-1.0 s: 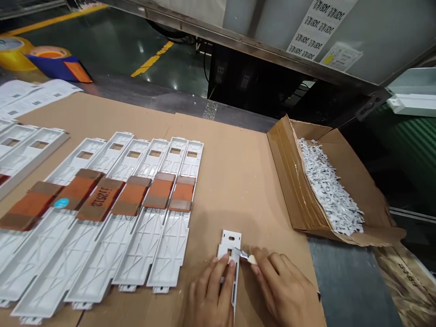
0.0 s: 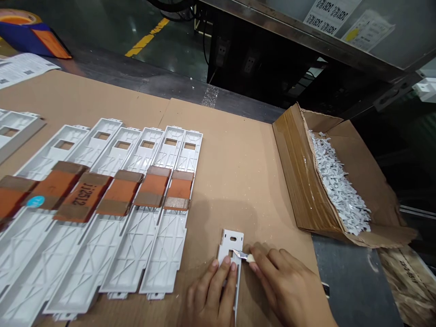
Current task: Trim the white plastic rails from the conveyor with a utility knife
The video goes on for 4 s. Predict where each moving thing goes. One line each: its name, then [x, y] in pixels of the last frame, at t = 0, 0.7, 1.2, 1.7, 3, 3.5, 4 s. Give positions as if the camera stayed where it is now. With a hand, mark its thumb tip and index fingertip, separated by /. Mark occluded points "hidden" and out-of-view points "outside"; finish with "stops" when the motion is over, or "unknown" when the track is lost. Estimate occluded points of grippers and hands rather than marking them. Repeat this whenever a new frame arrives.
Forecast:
utility knife: [260, 263] [273, 235] [256, 215] [258, 210] [267, 269] stops
left hand: [224, 288]/[236, 266] [222, 288]/[237, 264] [222, 285]/[236, 266] [221, 286]/[235, 266] [232, 311]/[240, 295] stops
right hand: [258, 261]/[251, 251] [252, 238]/[258, 242] [249, 222]/[255, 231] [246, 226]/[255, 236] [261, 268]/[252, 252] stops

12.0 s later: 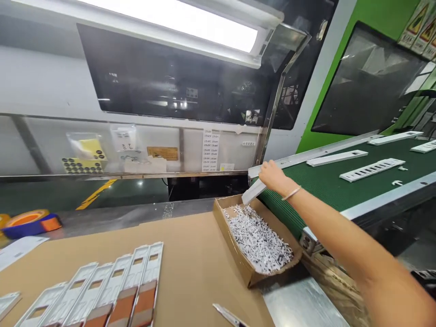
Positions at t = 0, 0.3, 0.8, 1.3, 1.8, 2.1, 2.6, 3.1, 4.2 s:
long white rail with square hole: [259, 186] [197, 267] outside outside outside outside outside outside outside
utility knife: [231, 316] [231, 316] outside outside hidden hidden hidden outside outside
right hand: [255, 179]/[258, 176] [247, 284]/[246, 254] [228, 317]/[227, 317] outside unknown

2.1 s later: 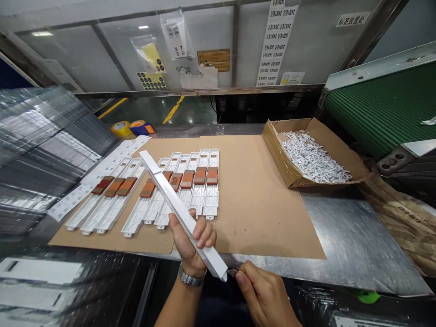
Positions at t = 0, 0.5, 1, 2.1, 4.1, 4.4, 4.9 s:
long white rail with square hole: [183, 214] [186, 215] [182, 208] [164, 209] [179, 216] [186, 212] [192, 213]
utility knife: [248, 278] [249, 281] [262, 268] [252, 257] [253, 239] [249, 268] [246, 272]
left hand: [171, 215]/[193, 214] [175, 214]/[195, 215] [194, 218]/[197, 201] [210, 222]/[194, 209] [180, 211]/[185, 204] [187, 204]/[193, 203] [193, 204]/[198, 201]
right hand: [239, 272]/[245, 290] [237, 274]/[246, 294] [257, 273]/[248, 260] [249, 259]/[248, 235] [250, 238]/[243, 227] [246, 267]/[239, 274] [239, 267]/[241, 281]

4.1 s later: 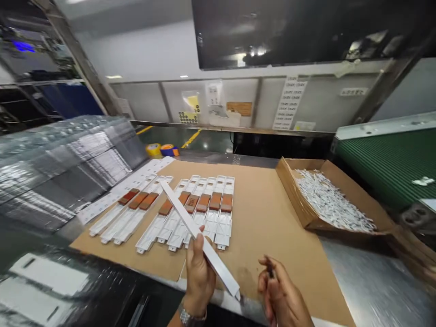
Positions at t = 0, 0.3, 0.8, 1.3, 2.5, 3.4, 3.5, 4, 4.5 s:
long white rail with square hole: [200, 239] [206, 236] [212, 238] [213, 238] [206, 223] [198, 232] [194, 232] [190, 231] [187, 230]
utility knife: [272, 275] [266, 311] [262, 318] [262, 319] hidden [261, 299] [260, 296] stops
left hand: [203, 234]/[205, 228] [209, 228]/[212, 228] [215, 228]/[217, 227] [216, 229]/[218, 228] [219, 230]/[213, 226] [221, 238]/[198, 226] [221, 240]/[195, 226] stops
right hand: [269, 275]/[259, 263] [263, 309]/[254, 318] [255, 310]/outside [257, 311]/outside [263, 313]/[253, 310] [260, 302]/[258, 276] [259, 300]/[257, 276] [256, 298]/[255, 273] [255, 299]/[254, 274]

